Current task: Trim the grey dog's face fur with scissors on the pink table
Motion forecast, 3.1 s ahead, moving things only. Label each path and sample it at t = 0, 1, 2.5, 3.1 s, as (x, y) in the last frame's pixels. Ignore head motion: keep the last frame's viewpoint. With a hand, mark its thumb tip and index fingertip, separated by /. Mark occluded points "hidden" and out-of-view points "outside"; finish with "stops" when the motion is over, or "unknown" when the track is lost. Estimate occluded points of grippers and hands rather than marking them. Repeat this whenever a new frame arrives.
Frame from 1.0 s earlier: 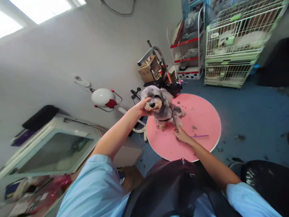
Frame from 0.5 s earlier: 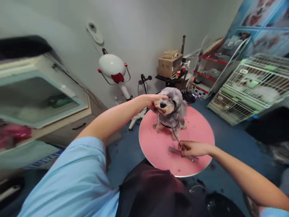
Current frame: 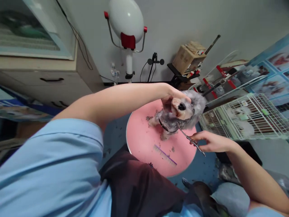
metal grooming scissors: (191, 140) (189, 134) (156, 144) (150, 119)
right hand: (197, 150)/(188, 146) (194, 146)/(189, 145) (147, 141)/(145, 143) (145, 119)/(150, 117)

